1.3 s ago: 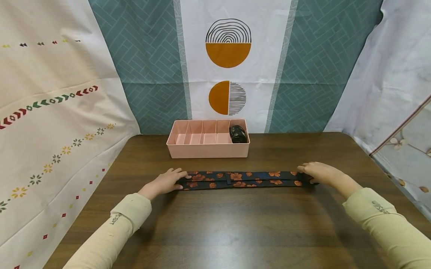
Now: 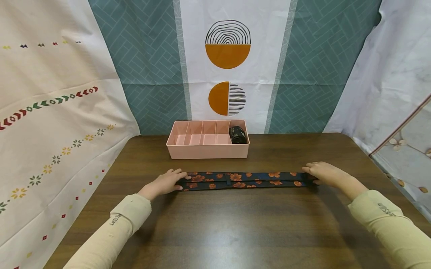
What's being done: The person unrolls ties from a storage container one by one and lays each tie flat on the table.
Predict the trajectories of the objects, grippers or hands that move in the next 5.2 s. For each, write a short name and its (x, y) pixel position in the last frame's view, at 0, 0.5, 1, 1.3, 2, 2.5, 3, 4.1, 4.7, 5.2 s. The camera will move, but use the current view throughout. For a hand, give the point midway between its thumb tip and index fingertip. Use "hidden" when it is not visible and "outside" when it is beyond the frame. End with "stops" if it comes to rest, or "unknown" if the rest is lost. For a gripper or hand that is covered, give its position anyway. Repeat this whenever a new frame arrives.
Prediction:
navy tie with orange flowers: (253, 180) (253, 181) (254, 181) (255, 181) (256, 180) (257, 181) (258, 181) stops
right hand: (308, 179) (312, 181) (314, 180) (317, 180) (323, 181) (325, 176) (327, 179) unknown

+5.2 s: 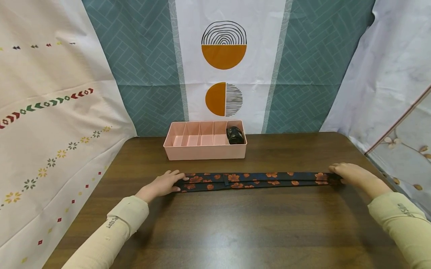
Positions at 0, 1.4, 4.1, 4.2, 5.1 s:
left hand: (182, 186) (181, 186) (179, 186) (180, 185) (193, 160)

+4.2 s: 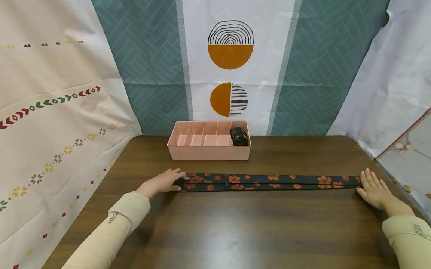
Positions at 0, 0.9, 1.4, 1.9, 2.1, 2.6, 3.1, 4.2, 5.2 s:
navy tie with orange flowers: (266, 182) (254, 183) stops
left hand: (182, 185) (197, 161) (213, 148) (217, 143) (218, 142) (219, 143) (220, 145) unknown
right hand: (359, 177) (318, 163) (274, 151) (251, 142) (245, 138) (235, 135) stops

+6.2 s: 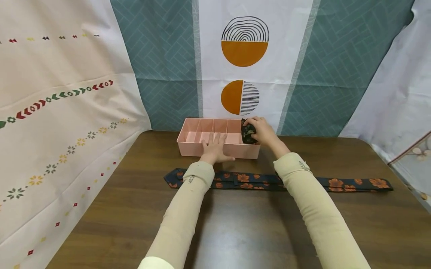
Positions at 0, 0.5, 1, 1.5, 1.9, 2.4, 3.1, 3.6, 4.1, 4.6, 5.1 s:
black tie with pale green flowers: (248, 132) (247, 132) (252, 134) (254, 145) (253, 156) (252, 181) (248, 200) (247, 200) stops
right hand: (246, 130) (245, 131) (250, 133) (253, 145) (252, 158) (250, 180) (245, 196) (249, 198) (249, 198) (247, 198) (250, 202)

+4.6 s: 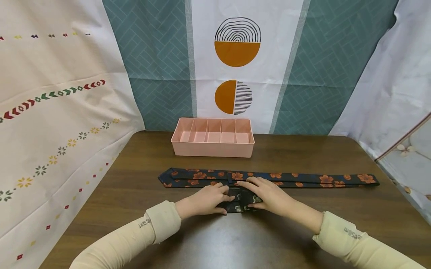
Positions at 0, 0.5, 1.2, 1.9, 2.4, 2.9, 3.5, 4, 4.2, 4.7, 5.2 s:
left hand: (229, 207) (228, 208) (229, 208) (228, 208) (228, 208) (226, 209) (218, 209) (217, 207) stops
right hand: (241, 196) (243, 200) (246, 200) (249, 201) (254, 202) (255, 200) (253, 200) (256, 200) (255, 200) (257, 198) (259, 197)

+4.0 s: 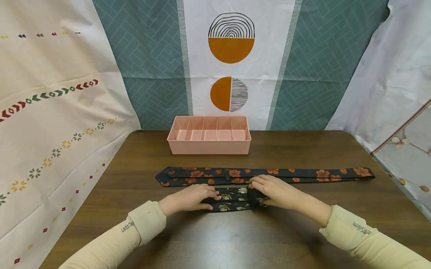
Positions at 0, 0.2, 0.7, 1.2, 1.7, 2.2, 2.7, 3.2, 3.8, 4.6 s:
left hand: (215, 205) (214, 206) (215, 205) (212, 206) (210, 206) (206, 206) (205, 206) (202, 206) (201, 207) (198, 207)
right hand: (253, 197) (252, 196) (254, 195) (256, 194) (260, 195) (263, 196) (264, 197) (267, 197) (271, 196) (274, 195)

